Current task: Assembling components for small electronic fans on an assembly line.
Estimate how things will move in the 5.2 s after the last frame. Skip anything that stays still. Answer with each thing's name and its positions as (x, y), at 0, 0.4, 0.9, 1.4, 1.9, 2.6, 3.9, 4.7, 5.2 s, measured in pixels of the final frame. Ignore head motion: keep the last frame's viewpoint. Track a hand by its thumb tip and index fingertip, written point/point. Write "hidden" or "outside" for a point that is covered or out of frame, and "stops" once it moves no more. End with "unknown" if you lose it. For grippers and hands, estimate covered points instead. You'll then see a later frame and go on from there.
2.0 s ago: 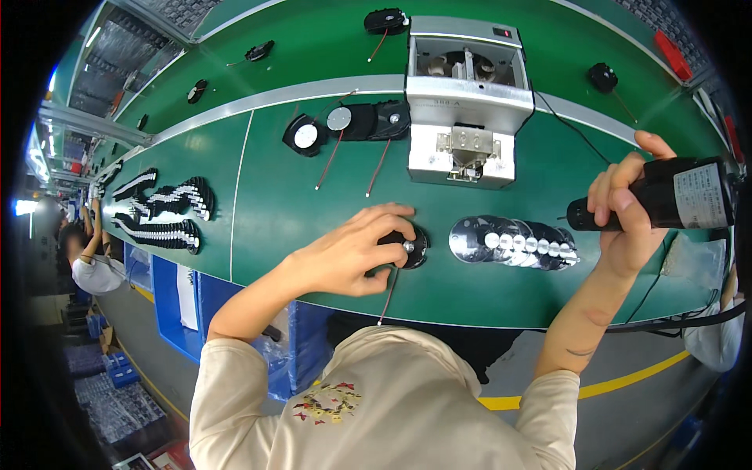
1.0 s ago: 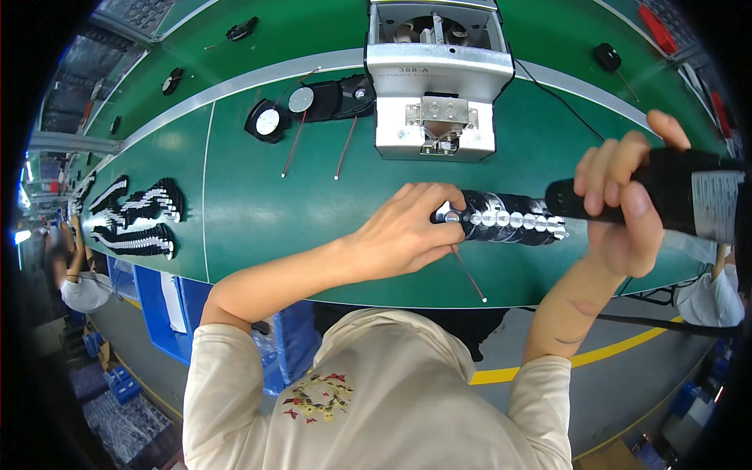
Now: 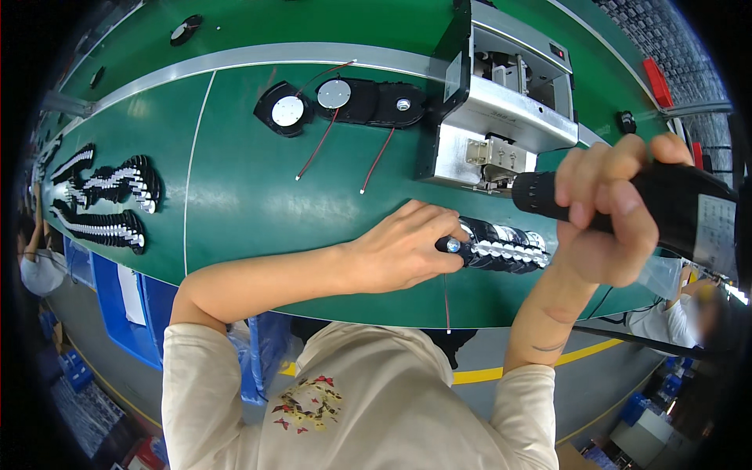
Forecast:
black electric screwdriver: (640, 206) (629, 162) (630, 167) (592, 248) (609, 244) (594, 281) (653, 275) (648, 272) (647, 282)
black fan housing with red wire: (449, 243) (448, 243) (450, 243) (449, 244) (454, 243) (453, 244) outside outside outside
black fan housing with red wire: (184, 31) (184, 31) (184, 31) (184, 31) (184, 31) (184, 31) (184, 31) (184, 31) (301, 14)
left hand: (441, 270)/(450, 265) (440, 270)/(450, 265) (441, 270)/(451, 264) (439, 273)/(452, 268) (441, 271)/(455, 266) (441, 271)/(454, 266) (368, 17)/outside (417, 3)/outside (333, 36)/(350, 4)
right hand: (622, 188)/(650, 115) (597, 157)/(615, 90) (592, 157)/(612, 90) (554, 247)/(591, 191) (573, 250)/(615, 190) (573, 273)/(617, 217) (629, 270)/(667, 222) (630, 281)/(673, 251) (625, 280)/(665, 243)

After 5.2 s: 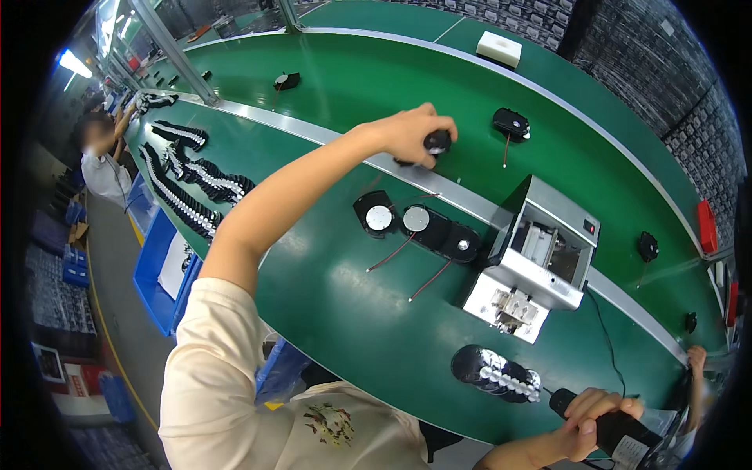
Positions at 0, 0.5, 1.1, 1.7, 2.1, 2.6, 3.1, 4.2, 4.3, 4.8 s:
black electric screwdriver: (605, 425) (603, 424) (608, 419) (614, 413) (631, 382) (626, 389) (609, 421) (558, 387) (543, 400) (525, 398)
black fan housing with red wire: (411, 153) (427, 199) (420, 193) stops
black fan housing with red wire: (287, 81) (287, 81) (313, 88) (310, 83) (357, 325) (461, 370) (466, 365) (455, 358) stops
black fan housing with red wire: (437, 142) (456, 193) (459, 211) stops
left hand: (431, 160)/(451, 134) (462, 225)/(465, 184) (315, 98)/(320, 68) (306, 88)/(313, 59) (325, 329)/(370, 307) (443, 378)/(461, 376) (448, 378)/(470, 378) (445, 379)/(457, 376) stops
right hand: (586, 421)/(632, 395) (577, 415)/(622, 389) (585, 419)/(627, 400) (590, 404)/(628, 379) (594, 372)/(623, 347) (596, 377)/(626, 340) (588, 415)/(629, 372) (549, 389)/(592, 353) (533, 401)/(581, 375) (502, 388)/(535, 372)

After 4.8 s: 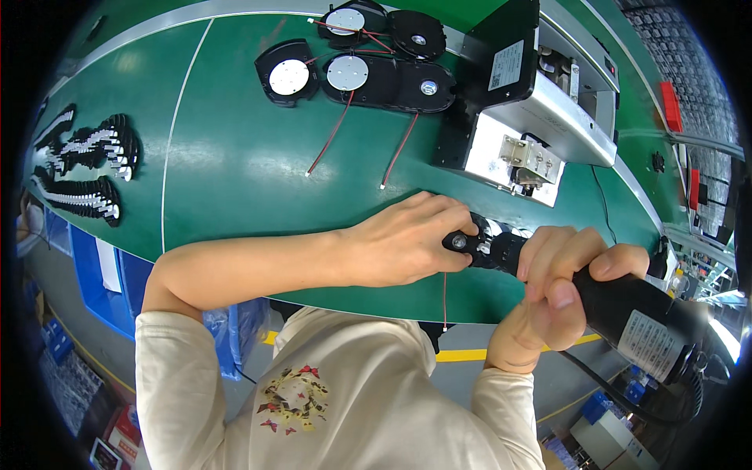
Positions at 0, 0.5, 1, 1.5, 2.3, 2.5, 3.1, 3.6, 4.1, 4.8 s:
black electric screwdriver: (599, 300) (668, 267) (625, 295) (586, 312) (603, 300) (599, 291) (588, 302) (649, 332) (646, 327) (645, 339)
black fan housing with red wire: (457, 241) (457, 234) (460, 237) (460, 236) (463, 236) (462, 236) (465, 239) (439, 248) outside outside
black fan housing with red wire: (416, 35) (416, 35) (416, 35) (416, 35) (416, 35) (416, 35) (416, 35) (416, 35) (416, 35) (439, 213)
left hand: (445, 268)/(459, 262) (445, 264)/(462, 257) (445, 264)/(461, 257) (441, 263)/(460, 256) (437, 266)/(461, 259) (435, 265)/(460, 258) (438, 266)/(460, 260) (392, 270)/(443, 257) outside (396, 237)/(410, 199)
right hand: (562, 287)/(605, 261) (675, 258)/(718, 214) (621, 291)/(672, 244) (569, 303)/(625, 276) (598, 304)/(665, 263) (591, 285)/(653, 242) (553, 284)/(596, 271) (649, 348)/(708, 304) (627, 320)/(688, 274) (613, 333)/(681, 304)

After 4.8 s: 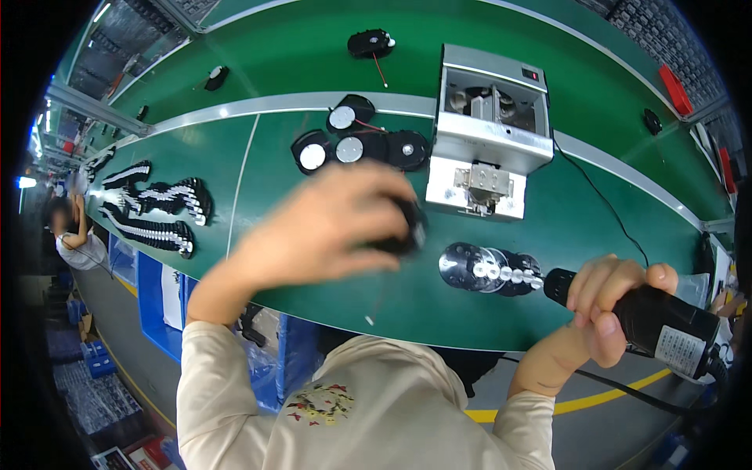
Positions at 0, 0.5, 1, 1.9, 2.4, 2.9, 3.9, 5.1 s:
black electric screwdriver: (635, 315) (624, 310) (608, 202) (553, 257) (578, 237) (562, 221) (578, 302) (638, 289)
black fan housing with red wire: (397, 227) (455, 266) (459, 267) (459, 268) (463, 268) (457, 266) (451, 257) (453, 48)
black fan housing with red wire: (216, 78) (216, 78) (216, 78) hidden hidden hidden hidden (341, 143)
left hand: (385, 256)/(385, 224) (452, 296)/(466, 283) (454, 296)/(465, 287) (453, 296)/(466, 288) (452, 292)/(468, 285) (451, 293)/(466, 286) (439, 286)/(461, 276) (327, 119)/(328, 121)
right hand: (597, 319)/(667, 260) (596, 321)/(632, 263) (585, 193)/(617, 117) (512, 256)/(545, 218) (560, 229)/(607, 173) (546, 214)/(578, 157) (571, 327)/(633, 245) (598, 288)/(639, 227)

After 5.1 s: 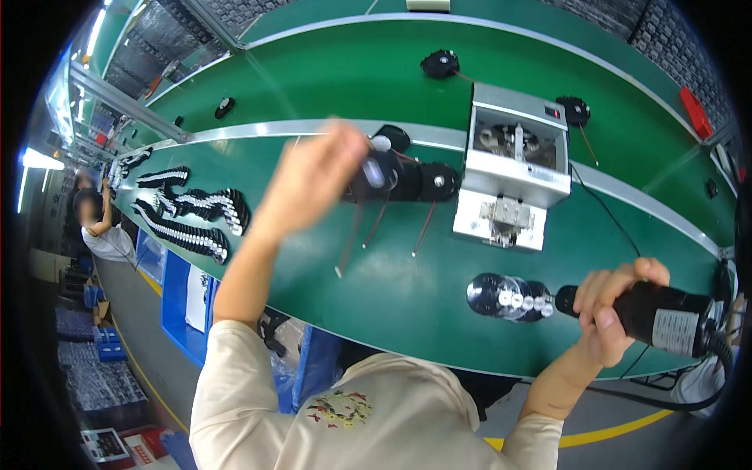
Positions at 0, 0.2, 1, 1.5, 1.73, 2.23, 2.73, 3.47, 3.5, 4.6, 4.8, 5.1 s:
black electric screwdriver: (640, 314) (632, 308) (626, 320) (595, 270) (578, 214) (479, 236) (463, 248) (513, 209) (497, 218) (595, 322) (615, 307) (625, 251)
black fan housing with red wire: (374, 174) (428, 297) (473, 289) (492, 294) (493, 297) (494, 308) (503, 312) (502, 306) (503, 306) (457, 312) (394, 119) (388, 60)
left hand: (361, 149)/(361, 151) (422, 279)/(425, 274) (468, 314)/(481, 309) (480, 315)/(494, 309) (470, 315)/(483, 309) (463, 312)/(475, 309) (462, 315)/(474, 313) (462, 312)/(476, 311) (463, 312)/(477, 310) (410, 308)/(447, 292) (374, 140)/(385, 110) (380, 66)/(369, 38)
right hand: (602, 313)/(644, 255) (599, 304)/(640, 234) (595, 316)/(639, 244) (607, 267)/(643, 186) (573, 199)/(598, 131) (543, 278)/(569, 213) (502, 288)/(538, 260) (552, 216)/(572, 151) (549, 237)/(571, 171) (628, 350)/(689, 259) (621, 313)/(665, 234) (612, 235)/(643, 201)

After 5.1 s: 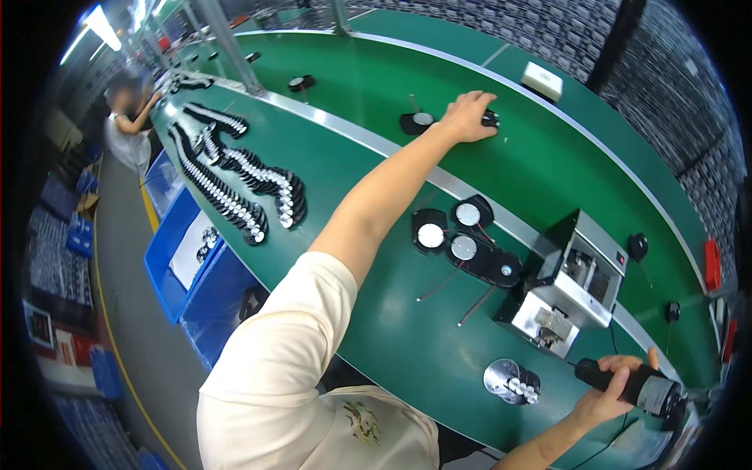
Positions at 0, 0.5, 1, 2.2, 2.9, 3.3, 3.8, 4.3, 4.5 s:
black electric screwdriver: (632, 384) (627, 365) stops
black fan housing with red wire: (485, 119) (564, 156) stops
black fan housing with red wire: (417, 122) (430, 130) (437, 164) stops
long row of black-and-white cover plates: (266, 179) (266, 179) (266, 179) (350, 242) (348, 252) (385, 302) (414, 331) (450, 347) (487, 362)
short row of black-and-white cover plates: (512, 382) (512, 382) (512, 382) (512, 382) (512, 382) (507, 381) (503, 382) (534, 391) (569, 409)
left hand: (488, 128)/(490, 96) (438, 146)/(450, 109) (367, 130)/(383, 93) (301, 214)/(350, 173) (379, 308)/(412, 295) (424, 359)/(449, 340) (469, 385)/(496, 360) (440, 367)/(478, 337) (436, 364)/(474, 336)
right hand: (624, 368)/(652, 347) (596, 395)/(642, 396) (324, 295)/(354, 247) (390, 288)/(416, 237) (528, 420)/(568, 384) (499, 400)/(528, 360) (493, 398)/(524, 358) (531, 410)/(556, 375) (561, 421)/(588, 389)

